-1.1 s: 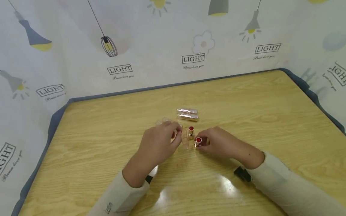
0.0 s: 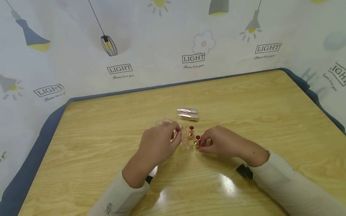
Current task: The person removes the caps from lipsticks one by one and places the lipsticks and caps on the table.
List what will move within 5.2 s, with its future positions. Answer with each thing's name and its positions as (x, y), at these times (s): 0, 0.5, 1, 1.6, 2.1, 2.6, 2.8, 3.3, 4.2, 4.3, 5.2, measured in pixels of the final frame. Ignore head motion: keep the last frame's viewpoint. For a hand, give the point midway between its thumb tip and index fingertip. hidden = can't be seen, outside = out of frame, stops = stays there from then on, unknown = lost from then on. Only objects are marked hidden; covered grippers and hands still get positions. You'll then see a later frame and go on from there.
rose-gold lipstick: hidden hidden (170, 130) (168, 132) (167, 134) (168, 131) (168, 128) (172, 127) (189, 140) (190, 139) (202, 122)
clear lipstick cap: hidden hidden hidden hidden hidden hidden hidden (167, 132) (183, 144) (183, 144) (174, 136)
left hand: (180, 133) (174, 130) (170, 129) (168, 133) (163, 136) (163, 136) (164, 133) (170, 131) (185, 142) (186, 142) (180, 137)
right hand: (200, 150) (197, 150) (198, 149) (199, 148) (199, 146) (198, 142) (199, 139) (195, 130) (188, 138) (190, 138) (202, 121)

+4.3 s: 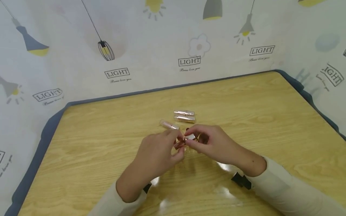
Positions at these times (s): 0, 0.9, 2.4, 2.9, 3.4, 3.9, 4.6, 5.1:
rose-gold lipstick: (185, 140) (196, 123) (191, 118) (193, 120) (198, 125) (194, 151) stops
clear lipstick cap: (178, 145) (170, 138) (182, 151) stops
left hand: (181, 143) (176, 139) (185, 151) stops
right hand: (185, 139) (197, 123) (193, 122) (193, 125) (195, 131) (194, 152) stops

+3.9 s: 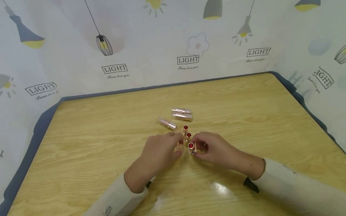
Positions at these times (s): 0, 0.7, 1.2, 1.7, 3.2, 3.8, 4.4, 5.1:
rose-gold lipstick: (183, 116) (183, 116) (183, 116) (183, 116) (188, 112) (181, 129) (184, 131) (188, 132)
clear lipstick cap: (177, 116) (177, 116) (177, 116) (177, 116) (181, 109) (172, 126) (176, 130) (179, 133)
left hand: (182, 146) (182, 148) (183, 147) (179, 144) (179, 134) (174, 117) (182, 129) (186, 131)
right hand: (192, 149) (192, 151) (193, 152) (196, 150) (190, 117) (186, 134) stops

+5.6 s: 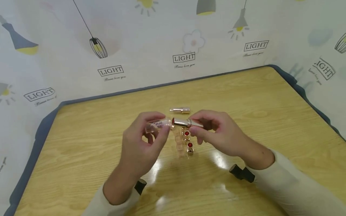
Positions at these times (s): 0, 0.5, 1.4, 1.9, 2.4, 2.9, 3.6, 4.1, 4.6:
rose-gold lipstick: (187, 123) (191, 112) (192, 109) (192, 110) (191, 111) (190, 112) (188, 114) (195, 125) (199, 149)
clear lipstick cap: (159, 125) (159, 116) (175, 142) (183, 156) (184, 157) (183, 159) (183, 161) stops
left hand: (167, 122) (166, 114) (181, 141) (182, 153) (183, 155) (186, 155) (185, 154) (181, 148) (179, 147)
right hand: (189, 127) (192, 118) (192, 114) (192, 115) (191, 116) (190, 118) (189, 119) (196, 130) (197, 151)

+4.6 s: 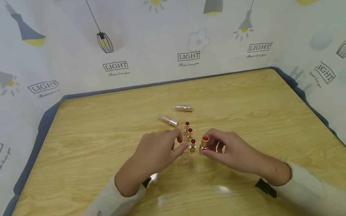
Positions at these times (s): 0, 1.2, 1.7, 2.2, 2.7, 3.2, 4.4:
rose-gold lipstick: (204, 145) (199, 159) stops
rose-gold lipstick with clear cap: (169, 121) (169, 121) (169, 121) (169, 121) (169, 121) (169, 121) (177, 114)
right hand: (201, 147) (196, 159) (206, 146) (195, 122) (179, 115) (176, 119) (183, 114)

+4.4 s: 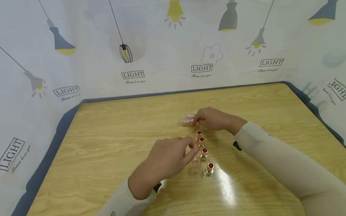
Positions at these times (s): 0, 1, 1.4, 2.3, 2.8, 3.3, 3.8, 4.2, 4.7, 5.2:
rose-gold lipstick with clear cap: (189, 122) (188, 122) (190, 124) (199, 129) (199, 128) (200, 129) (202, 130) stops
left hand: (195, 149) (186, 120) (189, 124) (198, 132) (198, 131) (199, 132) stops
right hand: (194, 122) (195, 128) (196, 129) (200, 125) (202, 124) (201, 125) (200, 129) stops

